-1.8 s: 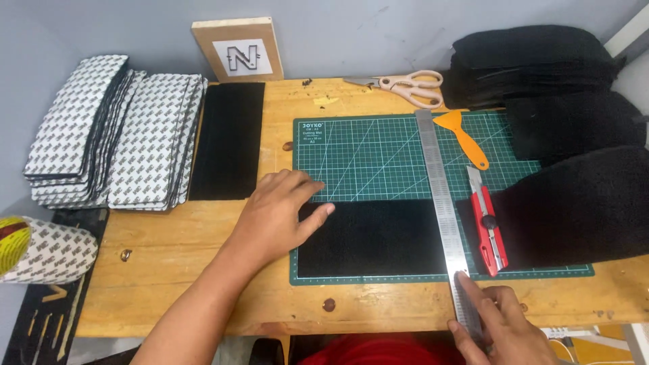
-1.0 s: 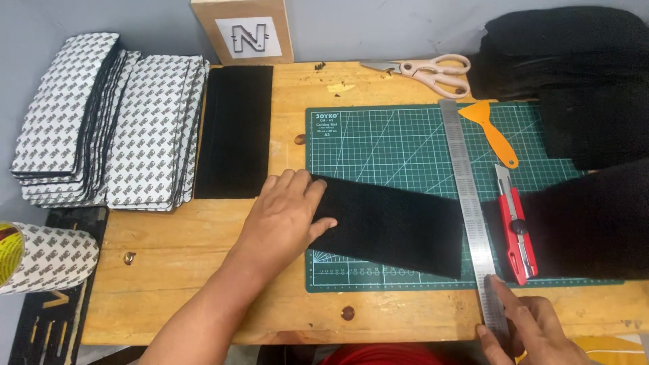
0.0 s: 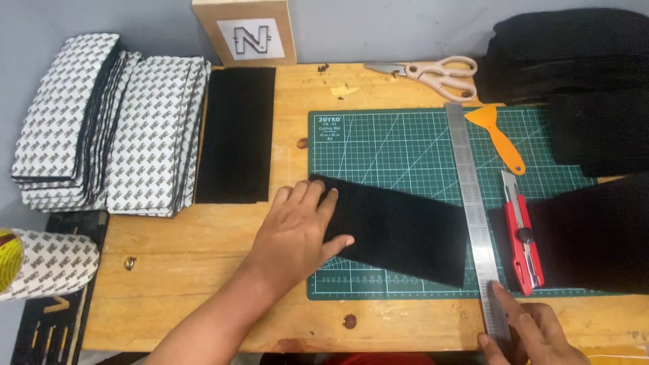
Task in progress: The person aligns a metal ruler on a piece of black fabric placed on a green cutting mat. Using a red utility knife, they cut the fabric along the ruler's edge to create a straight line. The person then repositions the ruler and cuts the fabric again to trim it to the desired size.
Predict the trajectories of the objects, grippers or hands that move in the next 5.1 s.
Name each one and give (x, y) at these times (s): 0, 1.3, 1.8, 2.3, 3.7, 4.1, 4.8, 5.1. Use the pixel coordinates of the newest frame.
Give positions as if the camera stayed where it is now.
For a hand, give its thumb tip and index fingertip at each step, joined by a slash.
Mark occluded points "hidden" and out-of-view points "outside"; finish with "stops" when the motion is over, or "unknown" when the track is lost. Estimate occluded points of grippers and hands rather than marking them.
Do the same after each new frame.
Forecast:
black rectangular fabric piece: (389, 229) (373, 238) (374, 236) (374, 236) (374, 236) (374, 236) (414, 232) (412, 227)
metal ruler: (476, 216) (423, 220) (422, 211) (422, 211) (422, 211) (422, 211) (458, 207) (467, 203)
green cutting mat: (456, 198) (456, 198) (456, 198) (447, 200) (487, 201) (489, 200) (491, 193) (491, 193)
left hand: (354, 236)/(333, 186) (328, 197)/(328, 162) (310, 248)/(310, 204) (313, 248)/(311, 210) (360, 246)/(353, 205) (362, 246)/(352, 203) (390, 247)/(392, 211) (389, 242)/(386, 204)
right hand: (483, 338)/(499, 279) (430, 312)/(447, 255) (570, 300)/(584, 299) (567, 298)/(611, 297) (615, 294)/outside (617, 293)/outside (477, 321)/(483, 289) (496, 307)/(500, 279)

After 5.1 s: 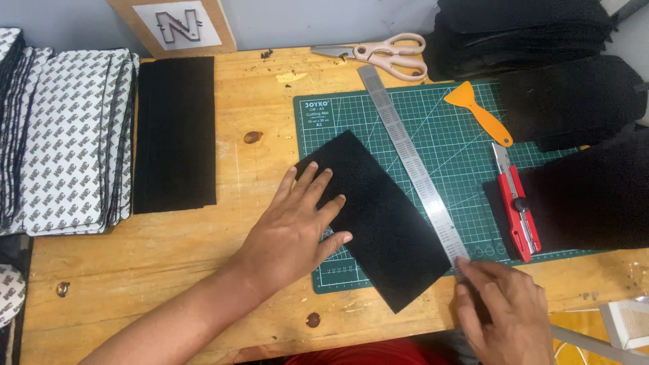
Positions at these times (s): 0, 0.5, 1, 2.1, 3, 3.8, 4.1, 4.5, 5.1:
black rectangular fabric piece: (372, 219) (355, 209) (351, 201) (350, 196) stops
left hand: (350, 238)/(344, 199) (332, 207)/(340, 172) (256, 182)/(301, 152) (298, 188)/(319, 166) (292, 183)/(318, 165) (298, 185)/(318, 165) stops
right hand: (459, 289)/(461, 261) (413, 292)/(408, 258) (359, 299)/(346, 262) (348, 283)/(325, 258) stops

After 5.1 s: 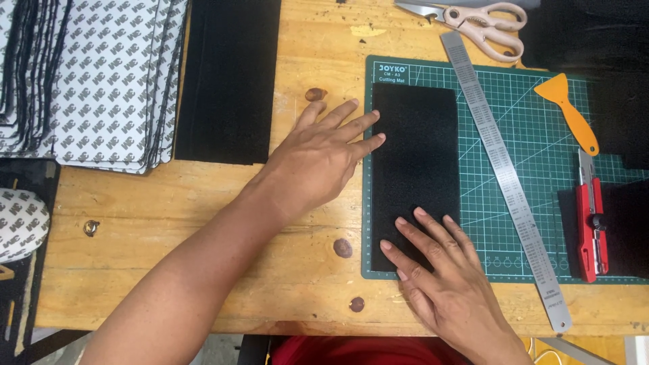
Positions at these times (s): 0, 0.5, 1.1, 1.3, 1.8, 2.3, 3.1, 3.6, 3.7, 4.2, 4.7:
left hand: (358, 160)/(382, 140) (388, 178)/(382, 137) (389, 189)/(380, 136) (390, 189)/(380, 136) (390, 189)/(380, 137) (390, 188)/(381, 137) (392, 188)/(381, 136) (394, 188)/(378, 141) (393, 189)/(378, 148) (423, 181)/(424, 133) (431, 190)/(420, 143)
right hand: (403, 272)/(382, 246) (402, 274)/(381, 246) (467, 250)/(443, 188) (462, 253)/(436, 197) (418, 270)/(400, 248) (417, 271)/(399, 249) (401, 275)/(381, 252) (403, 272)/(381, 252) (404, 271)/(380, 252) (401, 273)/(380, 253) (399, 276)/(382, 250)

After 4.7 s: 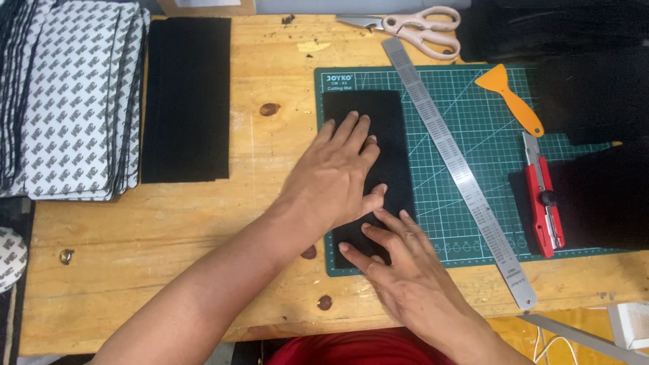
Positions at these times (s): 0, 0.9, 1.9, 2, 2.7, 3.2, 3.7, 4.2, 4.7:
metal ruler: (457, 168) (457, 168) (454, 174) (454, 174) (441, 183) (405, 179) (397, 181) (388, 181) (388, 176)
left hand: (386, 187)/(374, 143) (390, 170)/(379, 125) (390, 171)/(380, 123) (391, 170)/(380, 123) (391, 171)/(381, 123) (391, 169)/(382, 122) (380, 170)/(379, 121) (392, 170)/(382, 123) (391, 171)/(382, 124)
right hand: (364, 271)/(343, 248) (378, 278)/(365, 246) (495, 284)/(515, 258) (493, 286)/(517, 259) (487, 290)/(502, 245) (418, 302)/(436, 247) (401, 302)/(423, 245) (382, 306)/(411, 250) (386, 317)/(413, 261)

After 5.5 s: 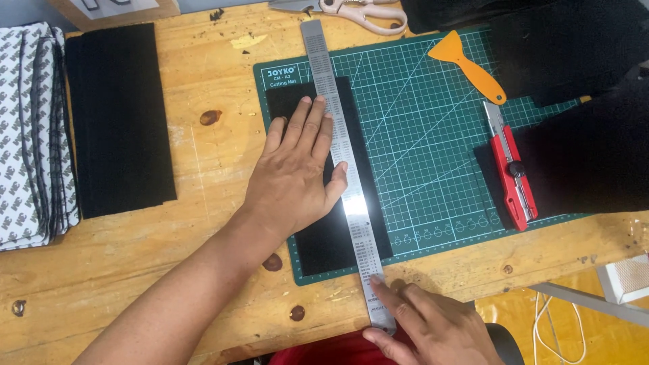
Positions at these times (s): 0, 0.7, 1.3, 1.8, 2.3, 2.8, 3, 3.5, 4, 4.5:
left hand: (345, 167)/(329, 115) (345, 166)/(329, 114) (345, 166)/(329, 114) (344, 167)/(328, 115) (345, 166)/(329, 114) (346, 166)/(336, 117) (346, 167)/(339, 120) (361, 219)/(341, 121) stops
right hand: (364, 332)/(375, 280) (363, 333)/(371, 281) (362, 331)/(371, 279) (362, 333)/(370, 281) (364, 333)/(370, 280) (367, 328)/(369, 280) (373, 321)/(369, 280) (377, 319)/(369, 280) (407, 302)/(400, 261) (502, 210)/(525, 183)

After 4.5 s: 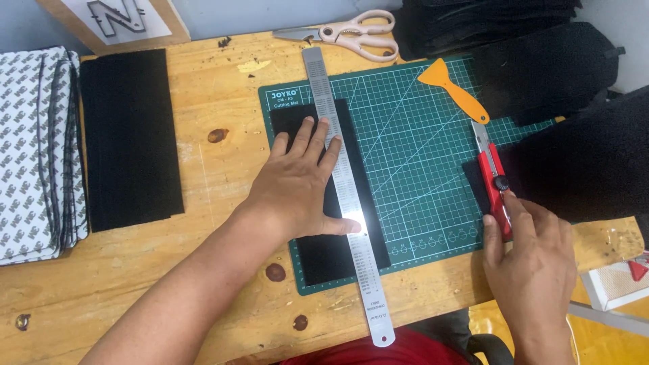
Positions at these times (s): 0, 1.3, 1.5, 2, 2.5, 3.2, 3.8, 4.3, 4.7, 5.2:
red utility knife: (496, 182) (365, 148) (358, 145) (354, 143) (351, 143) (350, 151) (361, 195) (373, 241) (383, 278) (393, 311)
right hand: (488, 221)/(508, 196) (378, 173)/(376, 127) (370, 171)/(368, 125) (365, 166)/(363, 121) (361, 164)/(359, 121) (358, 174)/(358, 131) (370, 223)/(368, 176) (384, 280)/(385, 229) (393, 320)/(396, 267) (400, 348)/(403, 302)

